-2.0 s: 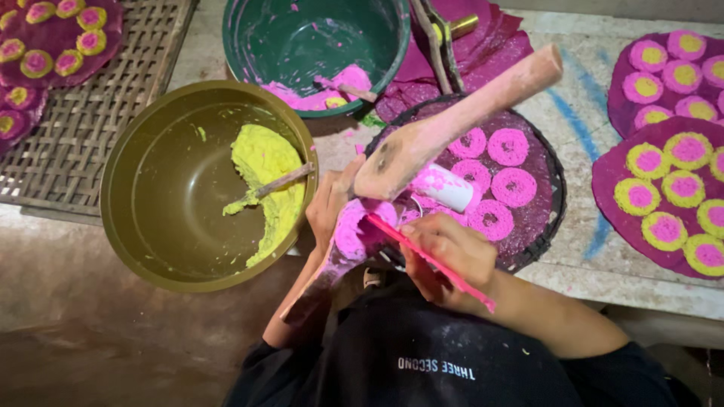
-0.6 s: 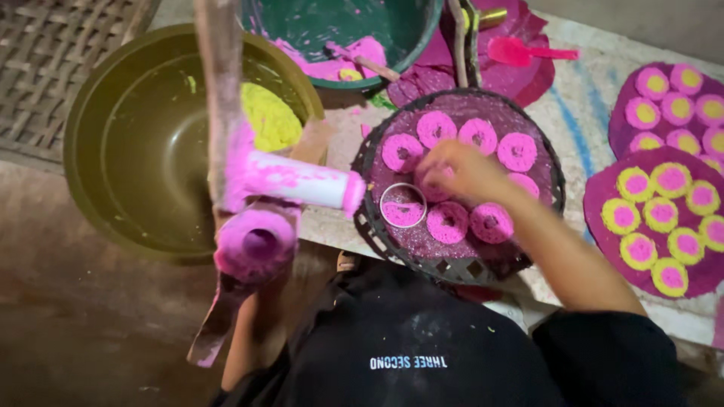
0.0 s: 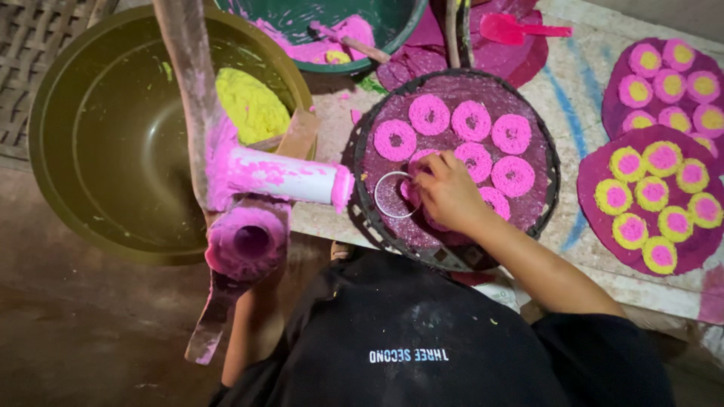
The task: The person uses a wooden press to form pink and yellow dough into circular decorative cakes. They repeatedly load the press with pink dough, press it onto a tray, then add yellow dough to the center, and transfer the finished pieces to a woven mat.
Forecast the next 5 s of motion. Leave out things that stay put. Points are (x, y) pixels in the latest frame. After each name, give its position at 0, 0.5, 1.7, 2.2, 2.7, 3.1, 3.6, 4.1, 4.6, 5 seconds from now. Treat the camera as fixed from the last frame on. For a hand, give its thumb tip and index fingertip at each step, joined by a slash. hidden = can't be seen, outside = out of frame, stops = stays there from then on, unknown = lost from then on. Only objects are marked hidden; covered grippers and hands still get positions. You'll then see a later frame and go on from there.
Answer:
wooden press with pink dough: (235, 194) (300, 159) (137, 162) (148, 168) (152, 150) (268, 152) (396, 198) (403, 195) (388, 182) (349, 132)
white ring mold: (396, 194) (397, 211) stops
wooden stick with pink dough: (358, 46) (358, 46) (359, 24) (353, 45) (342, 64) (403, 146) (430, 220) (426, 227) (412, 211) (377, 174)
left hand: (277, 259)/(275, 241) (310, 195)/(298, 166) (178, 191)/(171, 183) (194, 197)/(186, 187) (187, 177)/(175, 162) (291, 184)/(272, 143) (404, 213)/(404, 184) (412, 210)/(422, 181) (397, 191)/(400, 152) (362, 146)/(340, 123)
right hand: (422, 194)/(416, 184) (445, 176)/(422, 161) (385, 35)/(387, 32) (372, 39)/(364, 41) (362, 64)/(351, 59) (452, 146)/(428, 146) (464, 247)/(445, 221) (464, 249)/(448, 217) (448, 235)/(445, 222) (409, 211)/(388, 205)

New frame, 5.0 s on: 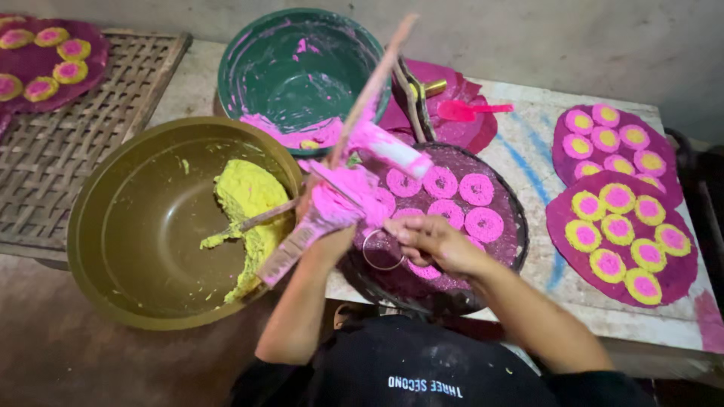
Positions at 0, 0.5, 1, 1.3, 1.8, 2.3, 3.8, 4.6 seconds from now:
wooden press with pink dough: (343, 181) (331, 161) (346, 157) (353, 157) (322, 148) (324, 167) (445, 219) (418, 213)
wooden stick with pink dough: (368, 209) (375, 218) (392, 209) (411, 200) (386, 201) hidden (368, 139) (368, 139)
left hand: (354, 191)/(335, 175) (340, 166)/(321, 129) (353, 165)/(305, 122) (359, 173)/(326, 117) (334, 172)/(305, 135) (340, 213)/(345, 195) (351, 177)/(373, 174) (334, 177)/(349, 180)
right hand: (396, 234)/(379, 233) (398, 243)/(387, 212) (406, 230)/(401, 205) (425, 222)/(415, 203) (415, 218)/(406, 198) (398, 119)/(379, 91) (491, 224)/(489, 270) (450, 228)/(462, 245)

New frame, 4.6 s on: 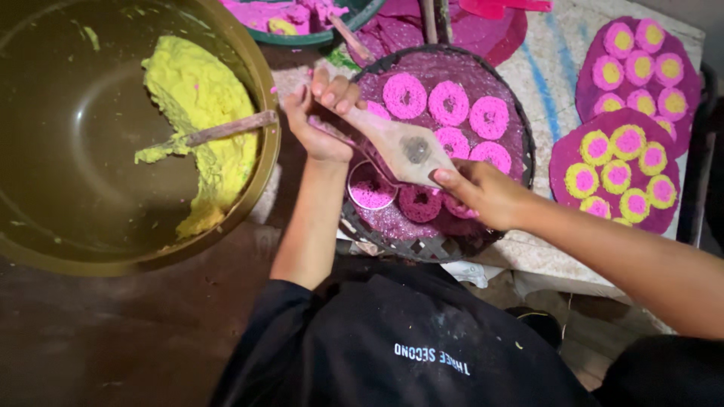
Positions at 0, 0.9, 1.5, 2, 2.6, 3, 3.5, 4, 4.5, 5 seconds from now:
wooden press with pink dough: (404, 153) (487, 139) (558, 33) (497, 22) stops
wooden press with yellow dough: (436, 19) (436, 19) (436, 19) outside outside (408, 175) (386, 166) (430, 148) (440, 136) (452, 136)
white ring mold: (372, 184) (373, 187) (321, 197) (296, 205) (299, 190) (283, 196) stops
left hand: (296, 89)/(317, 96) (384, 187)/(354, 129) (349, 215)/(300, 181) (317, 220)/(276, 203) (325, 179)/(317, 158) (298, 84)/(338, 98) (291, 92)/(321, 114) (344, 51)/(357, 74) (366, 56)/(372, 78) (384, 111)/(382, 119)
right hand: (439, 173)/(446, 190) (537, 172)/(500, 186) (551, 82)/(560, 93) (441, 15)/outside outside/(500, 27) (446, 165)/(445, 200) (427, 162)/(434, 183) (466, 139)/(470, 172) (463, 138)/(465, 157) (476, 146)/(471, 163)

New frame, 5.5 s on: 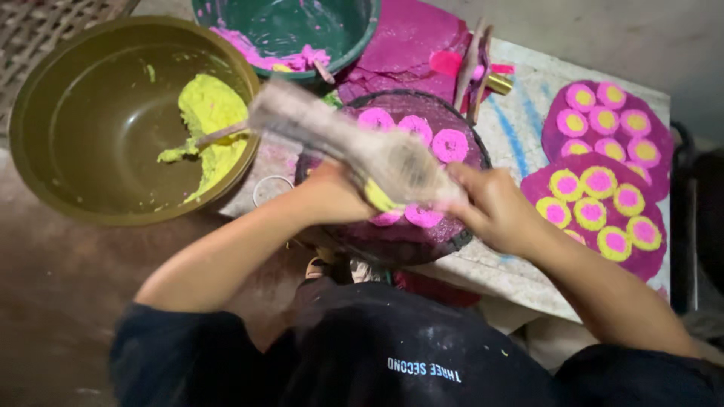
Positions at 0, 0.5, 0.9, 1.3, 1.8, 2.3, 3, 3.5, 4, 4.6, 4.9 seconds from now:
wooden press with yellow dough: (390, 170) (357, 362) (149, 254) outside outside outside (59, 133) (45, 135) (11, 127) (47, 141) (70, 145)
wooden stick with yellow dough: (208, 140) (208, 140) (208, 140) (188, 156) (225, 84) (234, 141) (220, 99) (225, 138) (219, 126) (229, 143) (211, 160)
left hand: (393, 195)/(394, 157) (318, 364)/(342, 343) (96, 277)/(126, 262) (12, 185)/(1, 163) (13, 176)/outside (21, 179)/outside (63, 160)/(48, 101) (64, 157)/(38, 106) (32, 135)/(22, 100) (57, 152)/(54, 110) (76, 150)/(76, 106)
right hand: (443, 210)/(454, 195) (398, 371)/(416, 331) (293, 224)/(288, 206) (171, 142)/(157, 110) (162, 92)/(175, 97) (176, 143)/(180, 141) (151, 100)/(163, 95) (105, 144)/(101, 135) (85, 119)/(73, 107) (79, 135)/(78, 120) (58, 159)/(54, 146)

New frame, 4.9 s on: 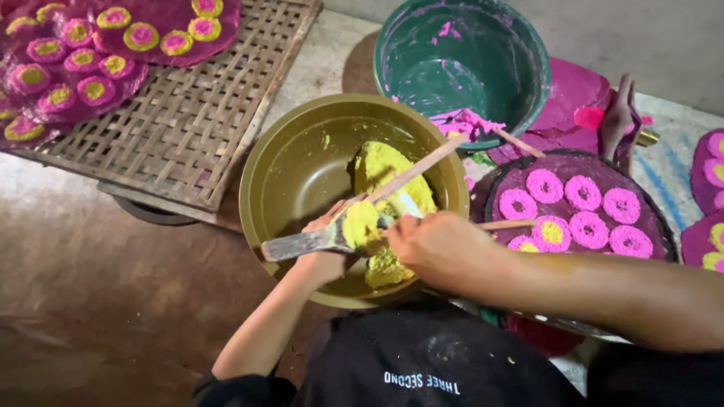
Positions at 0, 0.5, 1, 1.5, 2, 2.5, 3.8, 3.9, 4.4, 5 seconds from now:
wooden press with yellow dough: (360, 217) (355, 200) (322, 167) (318, 149) (295, 131) (572, 287) (711, 273) (695, 265) (678, 257) (718, 264)
wooden stick with yellow dough: (469, 227) (471, 199) (378, 162) (388, 193) (444, 177) (471, 209) stops
left hand: (368, 222)/(363, 182) (360, 221)/(357, 177) (334, 178)/(311, 150) (335, 175)/(315, 136) (316, 183)/(308, 154) (549, 304)/(550, 275) (624, 204)/(647, 192) (607, 194)/(625, 187) (598, 182)/(619, 185) (651, 180)/(665, 185)
right hand: (414, 244)/(408, 231) (412, 220)/(404, 211) (412, 197)/(397, 164) (401, 210)/(395, 187) (432, 210)/(425, 172) outside outside/(706, 315) outside/(705, 320) (718, 282)/(685, 305) outside

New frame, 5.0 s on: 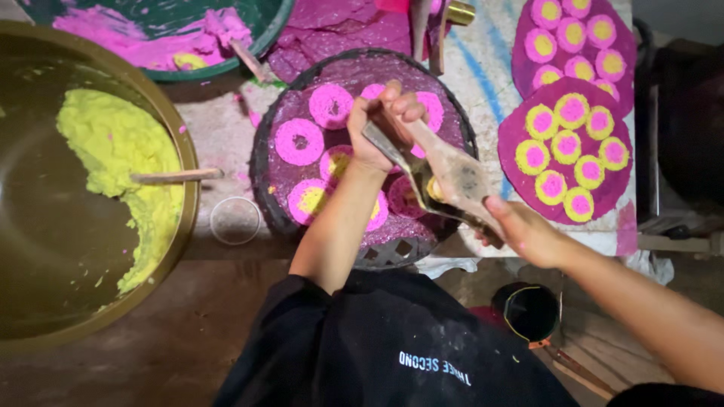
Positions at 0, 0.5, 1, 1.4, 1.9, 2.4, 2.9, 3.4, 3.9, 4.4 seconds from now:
wooden press with yellow dough: (449, 181) (437, 170) (408, 145) (395, 144) (527, 193) (524, 187) (459, 199) (439, 202) (433, 195) (488, 185)
round black tray with purple liner: (364, 158) (364, 158) (364, 158) (364, 158) (366, 167) (378, 170) (376, 163) stops
left hand: (369, 96)/(384, 99) (361, 72)/(382, 73) (331, 53)/(345, 64) (318, 36)/(347, 46) (278, 134)/(283, 111) (295, 199)/(284, 178) (326, 204)/(287, 172) (359, 113)/(380, 126) (362, 101)/(382, 121) (427, 94)/(440, 110)
right hand: (490, 199)/(473, 232) (481, 185)/(452, 210) (447, 166)/(449, 193) (438, 171)/(419, 180) (547, 261)/(479, 208) (552, 255)/(488, 206) (507, 243)/(451, 237) (480, 215)/(473, 255) (468, 209)/(462, 237) (527, 205)/(517, 242)

